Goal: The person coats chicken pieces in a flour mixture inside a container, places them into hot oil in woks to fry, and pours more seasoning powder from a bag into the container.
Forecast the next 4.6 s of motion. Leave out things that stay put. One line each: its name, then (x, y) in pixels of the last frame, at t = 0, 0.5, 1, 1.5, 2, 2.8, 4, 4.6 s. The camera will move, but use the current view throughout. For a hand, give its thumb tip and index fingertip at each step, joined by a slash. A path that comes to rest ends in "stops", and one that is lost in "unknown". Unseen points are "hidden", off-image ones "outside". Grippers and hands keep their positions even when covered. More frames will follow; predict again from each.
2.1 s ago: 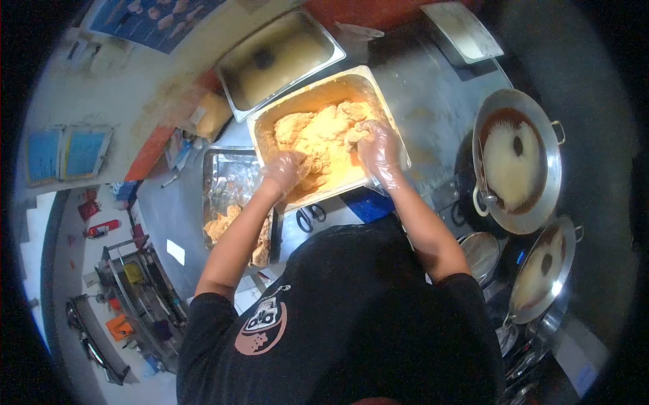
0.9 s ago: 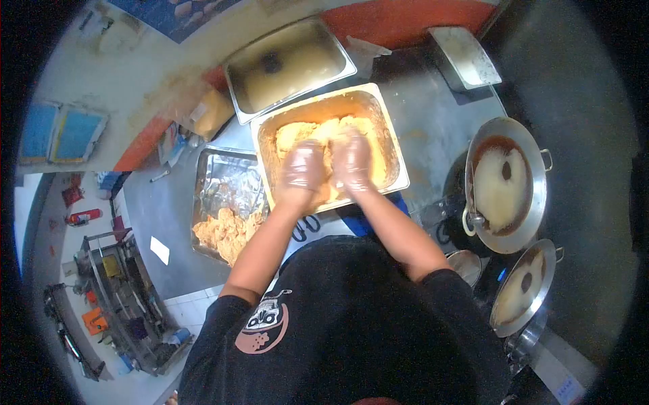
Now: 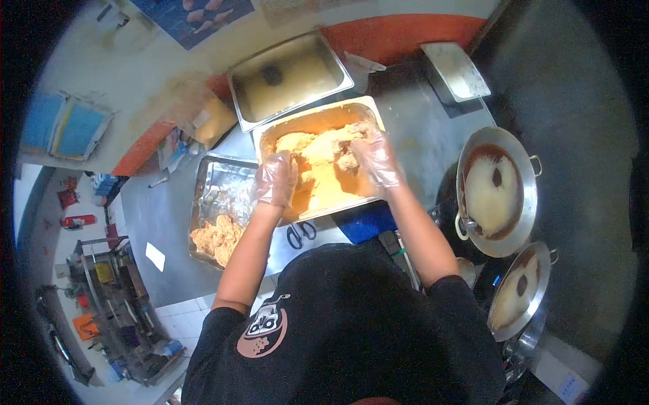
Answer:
floured chicken piece: (350, 157) (490, 212) (530, 363) (520, 306) (518, 284) (532, 305) hidden hidden
floured chicken piece: (291, 170) (293, 158) (276, 148) (280, 149) (274, 154) (278, 133) (538, 292) (540, 295)
left hand: (294, 163)/(287, 157) (285, 155)/(280, 153) (280, 146)/(281, 137) (272, 145)/(271, 139) (268, 149)/(267, 143) (264, 120)/(261, 108) (548, 284)/(549, 279) (562, 275)/(567, 276)
right hand: (354, 142)/(349, 128) (506, 221)/(513, 202) (537, 355)/(543, 349) (524, 307)/(528, 303) (522, 282)/(521, 279) (536, 343)/(543, 340) outside (457, 403)/(459, 400)

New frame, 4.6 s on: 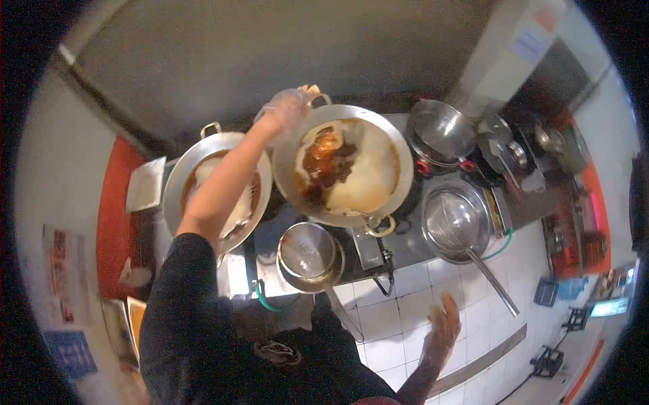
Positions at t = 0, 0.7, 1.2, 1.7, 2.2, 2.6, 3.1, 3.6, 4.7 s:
floured chicken piece: hidden hidden (158, 321) (154, 332) (154, 323) (156, 323) (163, 323) (157, 339) (153, 347)
left hand: (298, 109)/(307, 96) (140, 373)/(127, 364) (169, 362)/(171, 357) (165, 357)/(163, 353) (165, 353)/(157, 349) (163, 356)/(158, 353) (164, 355)/(166, 354) (150, 355)/(154, 354) (154, 357)/(157, 356)
right hand: (438, 311)/(445, 297) (143, 343)/(137, 333) (160, 328)/(156, 321) (156, 338)/(151, 330) (162, 336)/(164, 325) (161, 326)/(159, 316) (164, 326)/(167, 324) (152, 339)/(154, 337) (147, 348)/(149, 348)

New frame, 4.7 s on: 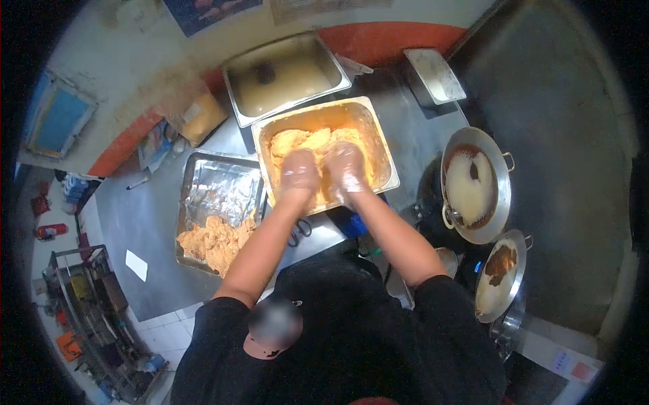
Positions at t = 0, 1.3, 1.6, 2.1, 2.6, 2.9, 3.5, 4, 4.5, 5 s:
floured chicken piece: (330, 160) (536, 285) (514, 309) (505, 307) (505, 307) hidden hidden hidden hidden hidden
floured chicken piece: (312, 165) (286, 154) (324, 158) (453, 183) (521, 287) (503, 290) hidden hidden hidden hidden
left hand: (314, 164)/(312, 165) (283, 154)/(277, 146) (316, 158)/(315, 149) (459, 180)/(458, 168) (527, 281)/(528, 275) (513, 296)/(512, 292) (533, 285)/(547, 285) (303, 169)/(305, 143) (283, 145)/(279, 139) (317, 156)/(302, 138)
right hand: (329, 153)/(327, 155) (548, 289)/(551, 279) (522, 310)/(524, 303) (514, 313)/(515, 309) (473, 395)/(471, 392) outside (445, 397)/(440, 395) (454, 244)/(454, 226) (340, 138)/(339, 135) (341, 165)/(341, 146)

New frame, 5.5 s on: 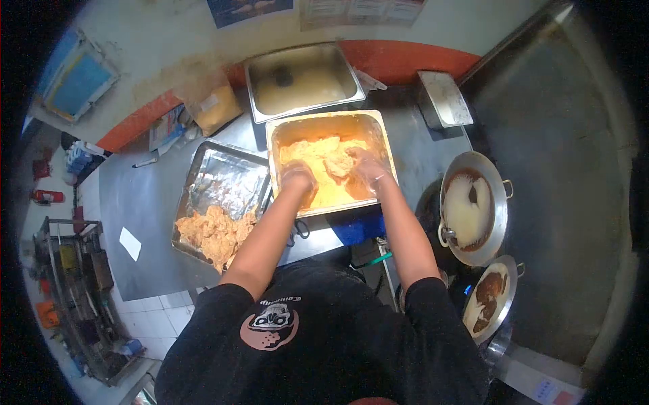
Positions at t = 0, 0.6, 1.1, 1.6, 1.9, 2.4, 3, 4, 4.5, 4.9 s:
floured chicken piece: (342, 162) (343, 152) (344, 154) (343, 160) (341, 167) (346, 171) (505, 300) hidden hidden hidden
floured chicken piece: hidden hidden (310, 157) (317, 162) (315, 161) (321, 170) (297, 169) (522, 286) (483, 308) (504, 313)
left hand: (308, 183)/(303, 178) (311, 170)/(309, 168) (310, 153)/(306, 147) (318, 152)/(315, 153) (316, 155)/(315, 157) (321, 169)/(316, 166) (294, 160)/(283, 148) (515, 272)/(518, 264) (484, 305)/(487, 299) (507, 280)/(519, 276)
right hand: (347, 172)/(346, 155) (347, 148)/(351, 145) (348, 146)/(357, 148) (343, 146)/(347, 154) (341, 156)/(343, 160) (351, 164)/(354, 162) (509, 305)/(512, 301) (493, 371)/(496, 367) outside (435, 394)/(435, 391)

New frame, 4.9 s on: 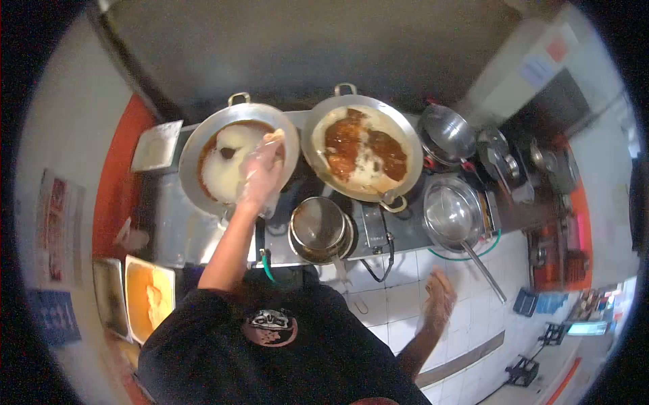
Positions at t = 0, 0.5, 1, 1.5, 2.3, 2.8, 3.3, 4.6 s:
floured chicken piece: hidden hidden (147, 293) (159, 296) (153, 290) (149, 290) (146, 294) (138, 306)
floured chicken piece: hidden hidden (141, 321) (154, 316) (150, 312) (155, 318) hidden (143, 325)
left hand: (276, 161)/(277, 138) (137, 326)/(123, 316) (143, 328)/(137, 323) (155, 319)/(155, 318) (149, 311)/(147, 313) (158, 323)/(158, 324) (146, 311)/(146, 310) (138, 320)/(139, 318)
right hand: (433, 280)/(435, 272) (176, 283)/(172, 274) (144, 293)/(138, 286) (153, 300)/(150, 293) (152, 296)/(147, 284) (143, 294)/(140, 283) (143, 298)/(142, 297) (131, 305)/(130, 305)

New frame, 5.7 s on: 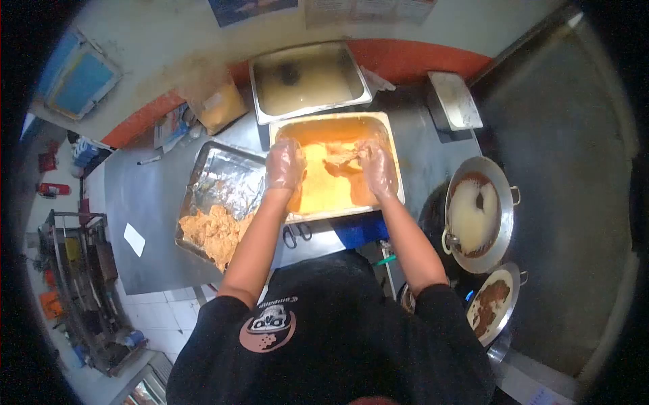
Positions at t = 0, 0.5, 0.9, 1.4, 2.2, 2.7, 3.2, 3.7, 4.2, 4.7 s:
floured chicken piece: (344, 156) (436, 151) (534, 274) (508, 333) (509, 331) hidden hidden hidden hidden hidden
floured chicken piece: (298, 164) (300, 160) (307, 161) (298, 163) (493, 254) (507, 339) (485, 345) (502, 353) hidden hidden
left hand: (297, 152)/(296, 151) (301, 159)/(302, 146) (304, 160)/(303, 147) (288, 151)/(288, 139) (484, 240)/(494, 229) (506, 334)/(508, 331) (489, 339)/(491, 340) (468, 263)/(492, 256) (234, 239)/(230, 216) (203, 257)/(199, 252)
right hand: (366, 157)/(361, 150) (465, 149)/(476, 140) (553, 282)/(562, 278) (520, 334)/(524, 331) (512, 354)/(514, 351) outside outside (478, 372)/(481, 366) (402, 278)/(401, 267) (251, 229)/(238, 220)

